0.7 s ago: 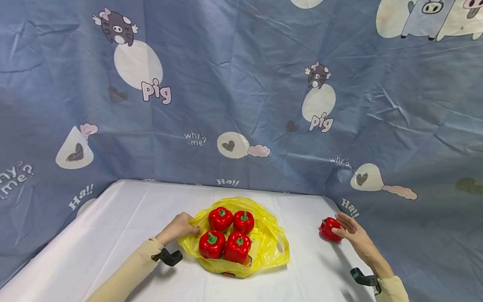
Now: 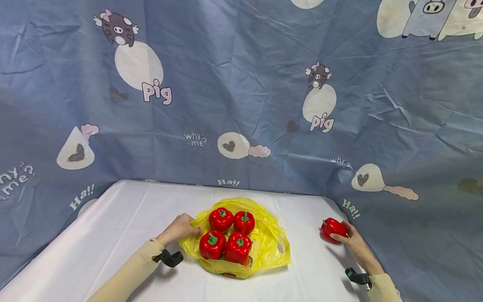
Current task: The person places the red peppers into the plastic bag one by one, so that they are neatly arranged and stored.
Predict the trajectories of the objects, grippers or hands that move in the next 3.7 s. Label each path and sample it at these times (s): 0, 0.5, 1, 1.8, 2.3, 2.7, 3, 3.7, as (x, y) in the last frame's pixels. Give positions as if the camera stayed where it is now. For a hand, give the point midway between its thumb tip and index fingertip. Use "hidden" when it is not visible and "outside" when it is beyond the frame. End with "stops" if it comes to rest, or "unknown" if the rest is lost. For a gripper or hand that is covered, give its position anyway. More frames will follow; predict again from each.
red bell pepper: (334, 230) (335, 230) (336, 231) (326, 227) (313, 224) (293, 223) (274, 228) (262, 238)
right hand: (333, 228) (330, 228) (333, 228) (324, 225) (309, 224) (290, 224) (271, 227) (257, 237)

